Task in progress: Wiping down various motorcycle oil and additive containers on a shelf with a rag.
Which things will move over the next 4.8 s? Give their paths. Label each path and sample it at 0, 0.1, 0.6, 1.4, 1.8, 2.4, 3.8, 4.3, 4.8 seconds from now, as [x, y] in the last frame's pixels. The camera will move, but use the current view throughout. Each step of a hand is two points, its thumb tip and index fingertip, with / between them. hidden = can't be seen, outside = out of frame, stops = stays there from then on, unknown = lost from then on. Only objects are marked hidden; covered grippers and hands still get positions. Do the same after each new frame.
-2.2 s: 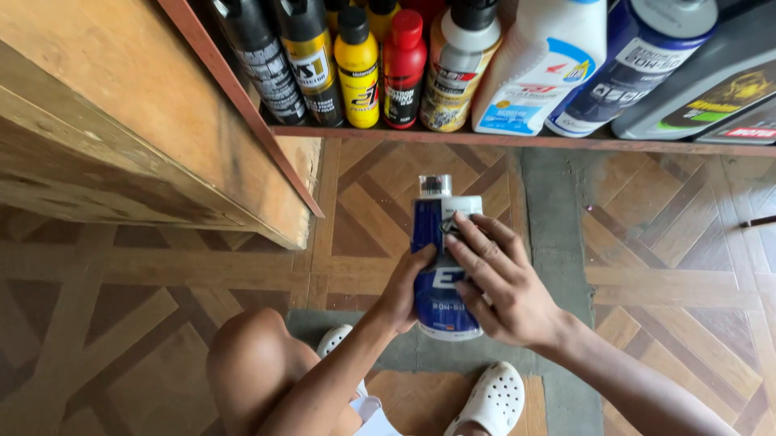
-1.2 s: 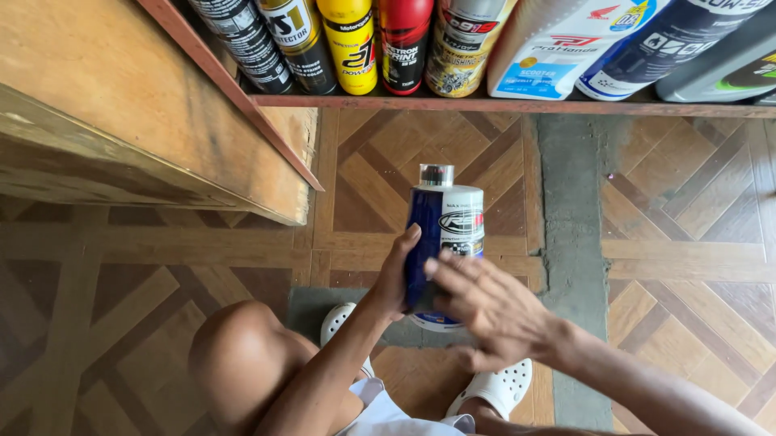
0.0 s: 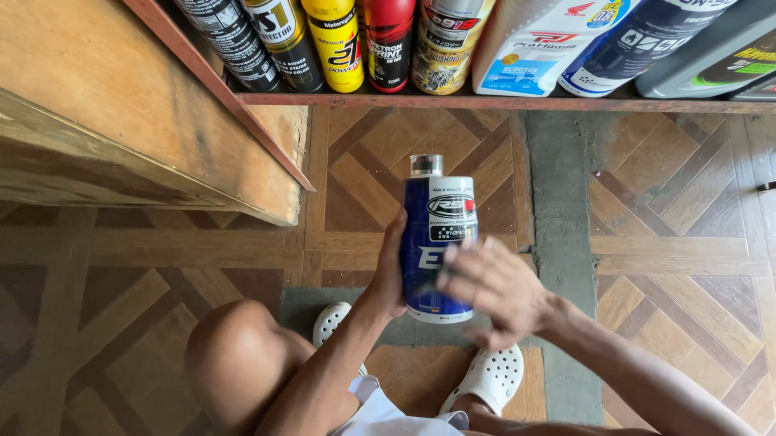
blue and white motor oil bottle: [439, 246] [444, 251] [448, 254] [458, 265] [454, 253] [452, 250] [448, 243] [444, 230] [452, 246]
dark gray rag: [439, 283] [454, 222] [451, 221] [446, 223] [487, 254] [449, 323] [494, 279] [481, 266] [495, 171]
left hand: [404, 203]/[447, 222] [414, 204]/[456, 220] [422, 216]/[456, 229] [435, 218]/[470, 229] [410, 202]/[470, 219] [411, 218]/[459, 221] [432, 239]/[455, 210] [462, 240]/[435, 196] [476, 254]/[447, 203]
right hand: [466, 329]/[436, 278] [465, 295]/[449, 222] [467, 295]/[447, 222] [444, 326]/[421, 244] [484, 341]/[469, 262] [479, 362]/[446, 342] [446, 325]/[463, 238] [449, 308]/[489, 230] [476, 260]/[497, 171]

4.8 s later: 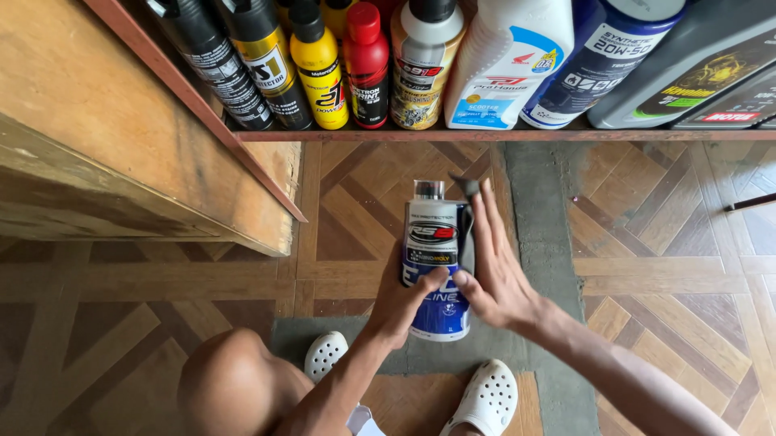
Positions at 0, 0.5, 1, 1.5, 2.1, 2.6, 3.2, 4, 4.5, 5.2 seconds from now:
blue and white motor oil bottle: [436, 264] [423, 260] [428, 267] [434, 277] [434, 283] [423, 273] [437, 284] [410, 259] [432, 256] [424, 261]
dark gray rag: [469, 196] [451, 301] [432, 304] [448, 248] [467, 234] [423, 353] [441, 320] [464, 306] [467, 302] [444, 289]
left hand: [457, 270]/[431, 226] [407, 262]/[430, 235] [408, 269]/[433, 249] [418, 257]/[447, 247] [403, 253]/[437, 269] [389, 258]/[426, 259] [406, 273]/[446, 268] [380, 261]/[411, 241] [429, 264]/[427, 226] [407, 251]/[420, 243]
right hand: [456, 275]/[472, 196] [460, 355]/[454, 284] [444, 373]/[417, 320] [455, 287]/[438, 228] [466, 269]/[465, 197] [447, 365]/[417, 368] [461, 351]/[442, 321] [428, 350]/[450, 261] [431, 330]/[471, 254] [445, 325]/[440, 277]

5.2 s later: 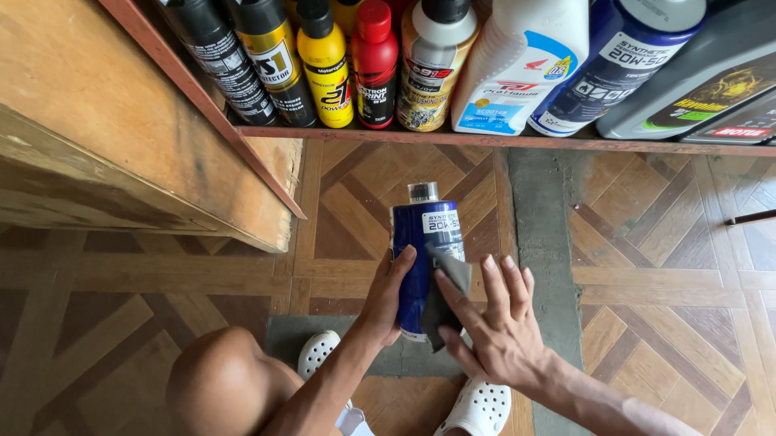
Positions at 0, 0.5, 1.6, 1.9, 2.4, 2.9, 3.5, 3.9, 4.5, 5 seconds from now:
blue and white motor oil bottle: [424, 264] [425, 268] [426, 272] [416, 262] [437, 273] [429, 275] [430, 291] [414, 270] [429, 260] [446, 287]
dark gray rag: [445, 293] [432, 307] [427, 313] [451, 301] [469, 291] [445, 320] [447, 266] [447, 346] [455, 311] [490, 233]
left hand: [409, 253]/[420, 245] [412, 259]/[430, 244] [404, 259]/[433, 259] [387, 255]/[422, 237] [438, 281]/[429, 239] [413, 285]/[427, 246] [424, 288]/[440, 261] [390, 272]/[423, 255] [433, 273]/[421, 226] [451, 297]/[445, 257]
right hand: [445, 329]/[441, 281] [445, 333]/[430, 286] [435, 329]/[420, 283] [447, 324]/[461, 252] [452, 305]/[474, 243] [444, 331]/[436, 286] [442, 287]/[451, 226] [450, 351]/[453, 287] [428, 327]/[465, 255] [469, 242]/[493, 191]

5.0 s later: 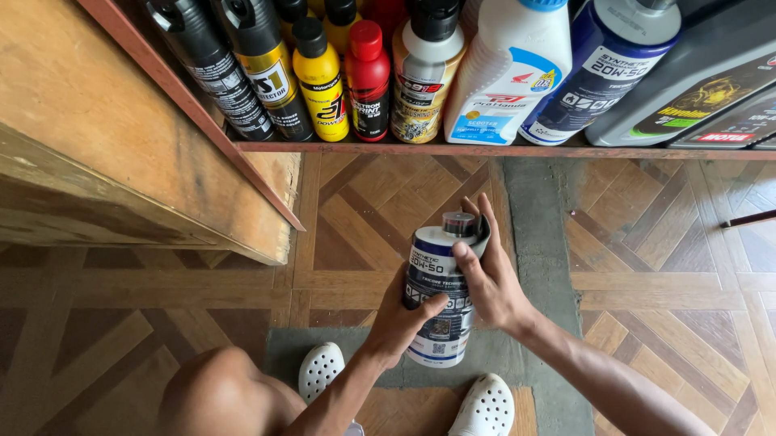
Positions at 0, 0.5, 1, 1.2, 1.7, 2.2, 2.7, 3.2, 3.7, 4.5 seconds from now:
blue and white motor oil bottle: [439, 293] [415, 280] [431, 291] [411, 273] [427, 266] [440, 297] [417, 282] [425, 287] [428, 267] [436, 299]
dark gray rag: [480, 237] [451, 338] [470, 276] [453, 316] [455, 322] [481, 260] [444, 344] [458, 286] [459, 326] [469, 294]
left hand: [445, 303]/[438, 263] [400, 275]/[428, 258] [422, 299]/[440, 266] [405, 283]/[418, 247] [443, 287]/[421, 240] [441, 292]/[439, 258] [392, 267]/[431, 268] [412, 279]/[439, 269] [421, 277]/[417, 232] [438, 301]/[443, 266]
right hand: [460, 248]/[482, 196] [441, 354]/[443, 294] [440, 298]/[462, 227] [419, 343]/[423, 285] [419, 339]/[432, 289] [457, 279]/[479, 217] [446, 365]/[433, 321] [447, 301]/[461, 233] [453, 321]/[442, 284] [462, 289]/[462, 234]

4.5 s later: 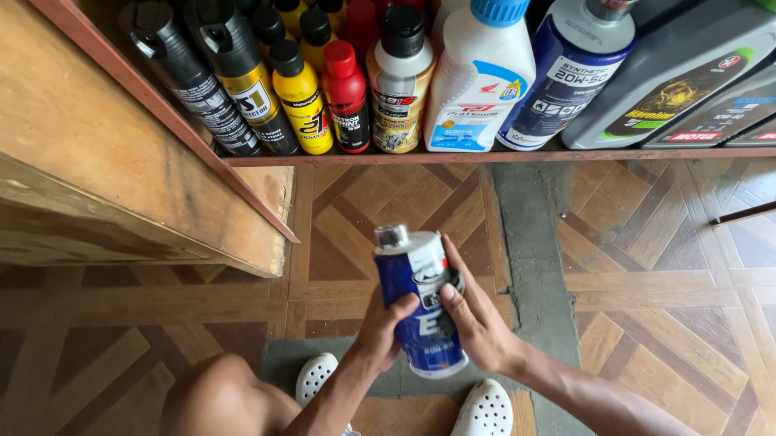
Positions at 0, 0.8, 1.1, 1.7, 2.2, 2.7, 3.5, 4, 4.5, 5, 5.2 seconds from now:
blue and white motor oil bottle: [421, 302] [387, 266] [392, 272] [384, 275] [393, 288] [412, 303] [418, 309] [417, 308] [440, 332] [416, 300] [420, 299]
dark gray rag: [452, 296] [466, 308] [440, 343] [469, 305] [465, 304] [454, 266] [455, 268] [451, 291] [425, 262] [452, 282] [459, 289]
left hand: [422, 303]/[429, 269] [401, 294]/[374, 240] [405, 302]/[382, 248] [398, 307]/[370, 245] [405, 322]/[386, 251] [438, 333]/[418, 267] [423, 343]/[420, 263] [426, 343]/[423, 268] [435, 371]/[452, 289] [430, 335]/[420, 266] [433, 338]/[422, 265]
right hand: [444, 290]/[445, 238] [481, 291]/[444, 292] [461, 297]/[398, 311] [472, 316]/[446, 302] [469, 297]/[451, 283] [446, 286]/[442, 226] [469, 279]/[473, 261] [465, 306]/[453, 297] [462, 273]/[434, 271] [454, 309]/[452, 287] [453, 313]/[456, 299]

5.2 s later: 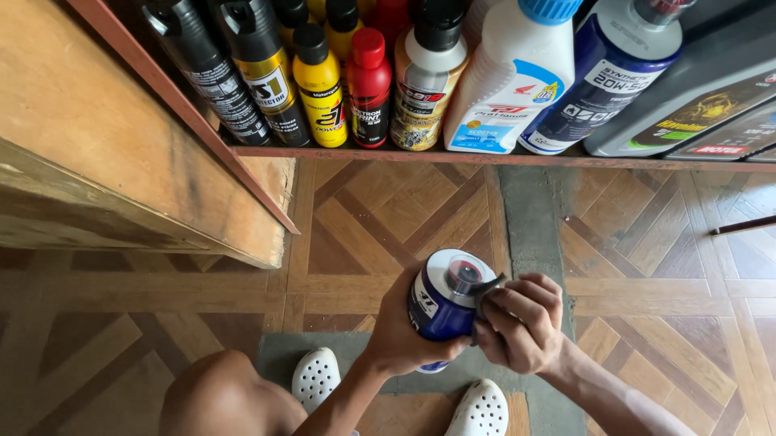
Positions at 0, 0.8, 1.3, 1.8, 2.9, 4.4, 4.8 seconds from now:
blue and white motor oil bottle: [446, 305] [479, 370] [438, 320] [445, 322] [456, 325] [605, 340] [710, 232]
dark gray rag: [485, 296] [493, 317] [454, 259] [455, 259] [477, 252] [701, 378] outside
left hand: [460, 346]/[449, 270] [452, 408]/[486, 316] [448, 351]/[448, 272] [457, 348]/[455, 273] [462, 343]/[467, 277] outside/[557, 232] [625, 314]/[718, 135]
right hand: [478, 319]/[482, 305] [491, 304]/[473, 329] [470, 295]/[439, 264] [467, 279]/[433, 260] [486, 281]/[467, 242] [579, 407]/[637, 255] [691, 321]/[773, 122]

